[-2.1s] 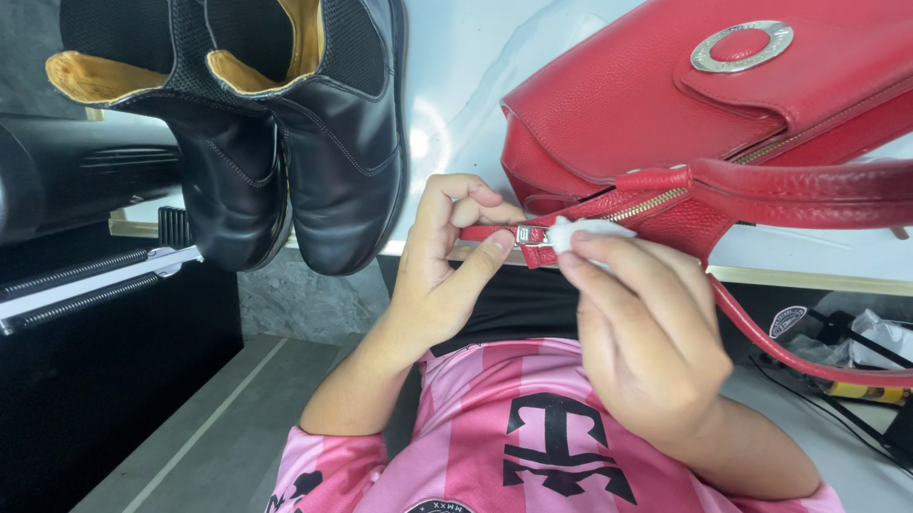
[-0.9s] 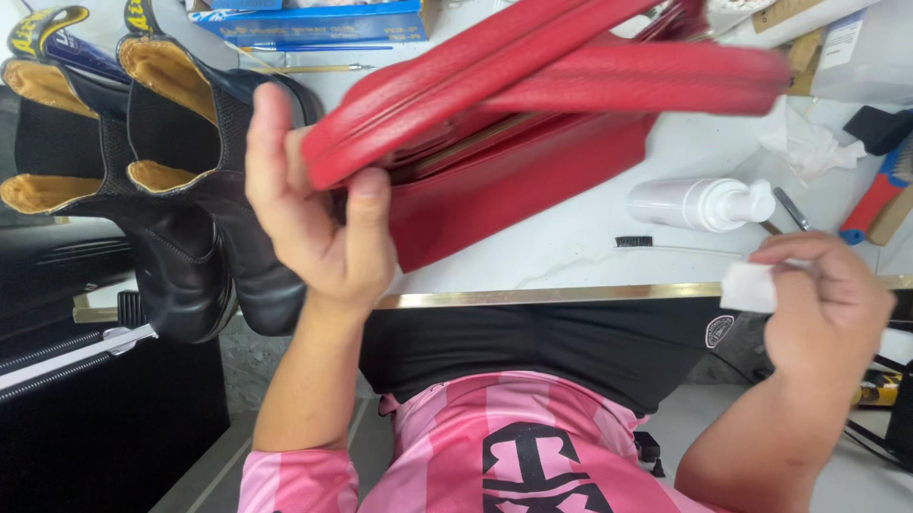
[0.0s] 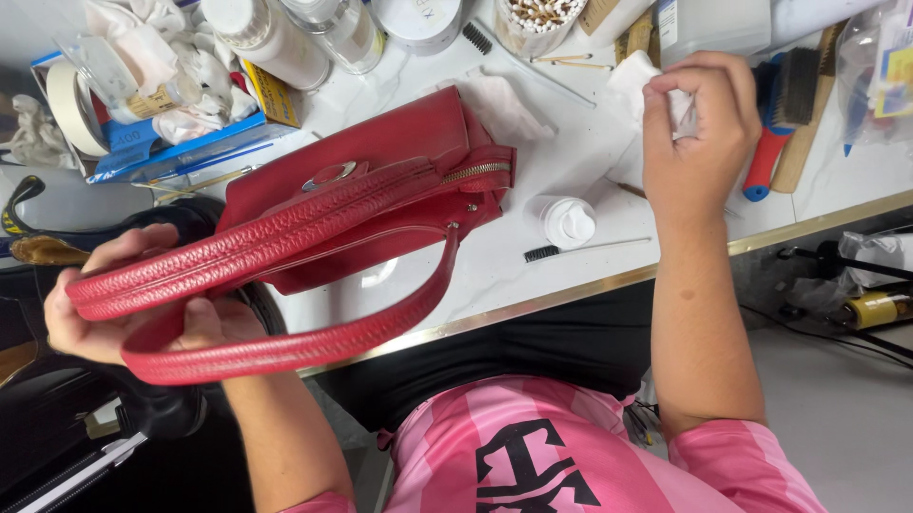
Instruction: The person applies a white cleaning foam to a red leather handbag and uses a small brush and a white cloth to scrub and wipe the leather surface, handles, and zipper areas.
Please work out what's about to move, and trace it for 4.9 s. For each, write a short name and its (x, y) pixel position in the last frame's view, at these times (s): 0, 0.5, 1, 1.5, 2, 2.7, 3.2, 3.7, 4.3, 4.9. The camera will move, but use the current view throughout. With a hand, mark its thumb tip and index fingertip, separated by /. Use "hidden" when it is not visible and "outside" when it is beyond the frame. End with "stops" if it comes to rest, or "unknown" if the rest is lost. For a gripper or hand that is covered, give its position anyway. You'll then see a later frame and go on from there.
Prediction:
red leather handbag: (364, 200) (411, 177) (411, 177) (393, 179) (389, 172) (390, 167) (388, 171) (399, 159) stops
white wiping cloth: (645, 90) (628, 112) stops
white foam pump bottle: (561, 221) (561, 221) (561, 221) (561, 221) (561, 221) (569, 226) (584, 228) (562, 243) (671, 211) (668, 224)
small white brush with black bristles: (578, 247) (578, 247) (578, 247) (578, 247) (578, 247) (578, 247) (578, 247) (578, 247) (578, 247) (588, 267)
left hand: (182, 303)/(78, 281) (200, 456)/(171, 406) (494, 349)/(519, 305) (504, 242)/(496, 162) (501, 238)/(487, 204) (503, 233)/(492, 201) (503, 240)/(492, 208) (500, 241)/(487, 205) (493, 237)/(483, 201) (490, 240)/(481, 197)
right hand: (646, 84)/(653, 90) (659, 120)/(665, 98) (598, 164)/(584, 134) (590, 200)/(595, 181) (606, 170)/(616, 130) (558, 264)/(587, 182) (564, 238)/(579, 168) (542, 270)/(558, 196) (627, 224)/(710, 162) (604, 286)/(614, 272)

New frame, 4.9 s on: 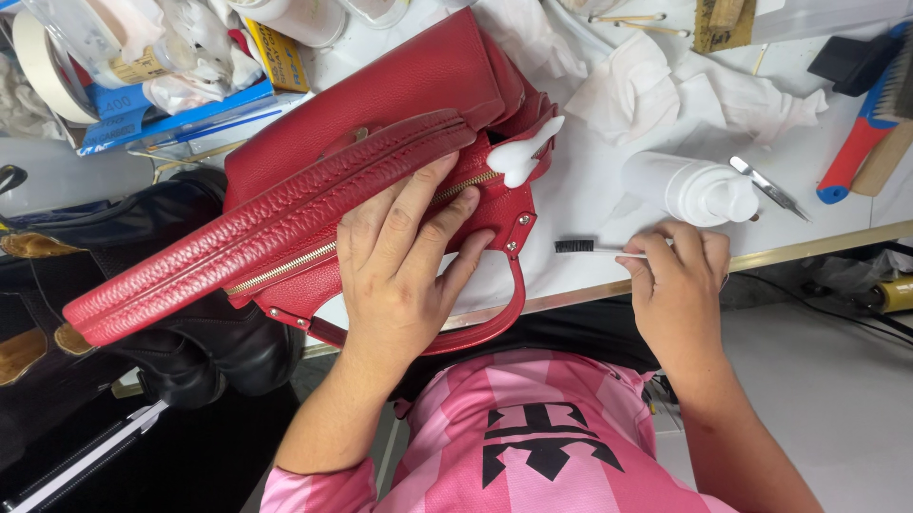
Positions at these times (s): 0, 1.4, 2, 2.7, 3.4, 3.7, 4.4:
small white brush with black bristles: (599, 249) (571, 174) (542, 210) (562, 151) (561, 173) (548, 181) (569, 151)
right hand: (621, 261)/(630, 246) (562, 222)/(561, 208) (556, 242)/(562, 228) (560, 202)/(560, 189) (552, 220)/(554, 204) (550, 229)/(559, 217) (566, 199)/(570, 188)

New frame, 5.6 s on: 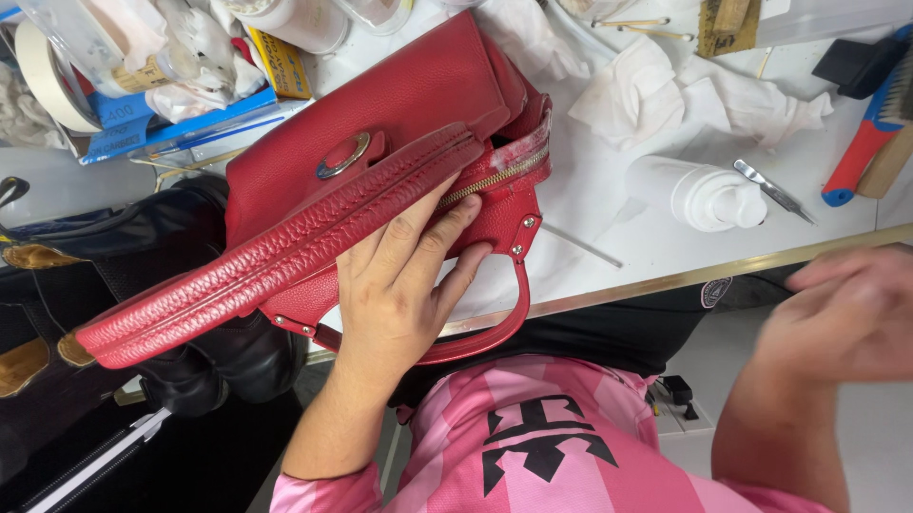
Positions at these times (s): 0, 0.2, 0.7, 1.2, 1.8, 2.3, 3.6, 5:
red leather handbag: (382, 164) (383, 165) (381, 163) (383, 164) (384, 165) (391, 166) (380, 215) (376, 228)
white wiping cloth: (631, 94) (631, 94) (727, 80) (509, 182) (533, 179) (600, 163) (639, 206) hidden
left hand: (484, 250)/(469, 202) (487, 250)/(472, 203) (488, 250)/(474, 202) (492, 249)/(473, 201) (494, 246)/(480, 191) (499, 254)/(486, 199) (424, 394)/(401, 340) (442, 431)/(405, 411)
right hand: (815, 255)/(817, 245) (762, 113)/(765, 78) (706, 98)/(704, 84) (505, 179)/(508, 156) (515, 188)/(545, 147) (600, 163)/(618, 146) (660, 188)/(653, 192) (584, 223)/(567, 183)

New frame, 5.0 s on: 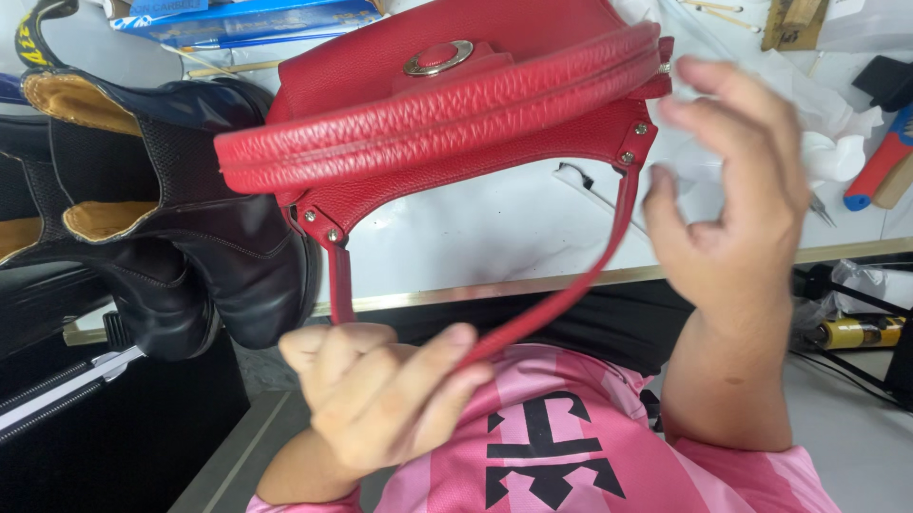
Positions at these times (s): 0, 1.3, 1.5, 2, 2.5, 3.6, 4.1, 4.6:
white foam pump bottle: (827, 157) (767, 153) (699, 268) (588, 243) (607, 241) (658, 335) (642, 326) (495, 361)
left hand: (480, 355)/(457, 321) (403, 285)/(369, 266) (426, 294)/(372, 271) (430, 285)/(382, 272) (423, 285)/(373, 270) (367, 304)/(336, 264) (405, 269)/(370, 256) (400, 259)/(353, 244)
right hand: (665, 159)/(679, 99) (706, 157)/(829, 127) (627, 265)/(825, 229) (549, 268)/(606, 186) (562, 259)/(627, 188) (596, 344)/(715, 302) (584, 332)/(674, 283) (490, 347)/(503, 347)

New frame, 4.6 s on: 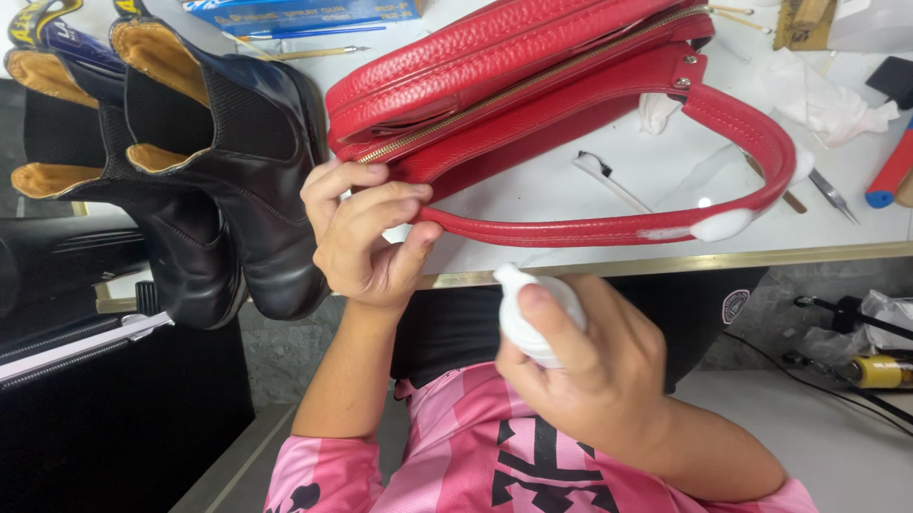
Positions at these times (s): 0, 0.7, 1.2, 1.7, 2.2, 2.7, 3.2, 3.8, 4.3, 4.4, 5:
red leather handbag: (514, 100) (523, 93) (517, 94) (516, 93) (523, 96) (524, 75) (548, 70) (534, 65) (538, 66) (532, 66) (537, 75)
white foam pump bottle: (539, 316) (459, 281) (479, 291) (498, 277) (599, 288) (810, 149) (772, 138) stops
small white brush with black bristles: (616, 185) (616, 185) (616, 185) (616, 185) (616, 185) (616, 185) (616, 185) (623, 175) (740, 151) (724, 129) (683, 152)
left hand: (450, 222)/(408, 206) (447, 221)/(362, 219) (443, 221)/(354, 221) (441, 219)/(354, 224) (441, 212)/(353, 205) (398, 288)/(458, 214) (586, 266)/(568, 290) (526, 270)/(524, 278) (489, 227)/(536, 203) (488, 228)/(540, 199) (468, 225)/(501, 219)
right hand: (525, 317)/(555, 291) (457, 285)/(444, 250) (473, 286)/(472, 254) (475, 273)/(500, 249) (544, 279)/(617, 256) (729, 161)/(833, 131) (691, 192)/(784, 153) (641, 217)/(641, 203) (692, 221)/(723, 197) (680, 205)/(702, 187) (640, 218)/(654, 205)

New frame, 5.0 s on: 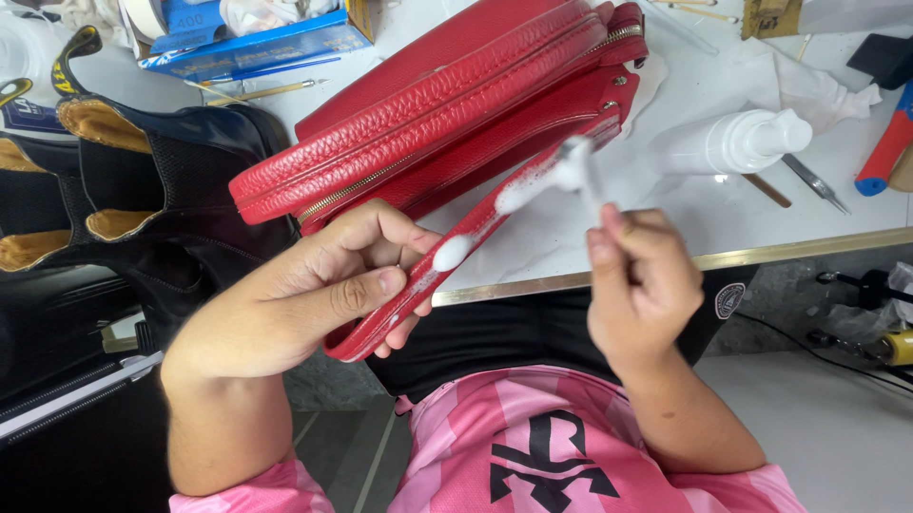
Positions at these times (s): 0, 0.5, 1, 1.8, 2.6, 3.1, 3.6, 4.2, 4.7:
red leather handbag: (449, 121) (434, 129) (436, 126) (426, 158) (420, 182) (428, 174) (405, 178) (385, 217) (410, 189)
small white brush with black bristles: (591, 192) (636, 156) (596, 181) (630, 147) (515, 288) (640, 211) (530, 308) (580, 300) (589, 286)
left hand: (401, 278)/(438, 264) (411, 294)/(434, 290) (415, 290)/(430, 293) (429, 400)/(428, 293) (439, 328)/(403, 319) (425, 332)/(380, 329) (431, 328)/(389, 321) (457, 298)/(416, 285) (387, 305)/(317, 294)
right hand: (599, 233)/(610, 220) (624, 213)/(633, 200) (605, 232)/(619, 213) (631, 206)/(639, 191) (556, 309)/(564, 289) (648, 234)/(668, 214) (578, 319)/(584, 310) (601, 311)/(611, 297) (611, 292)/(620, 284)

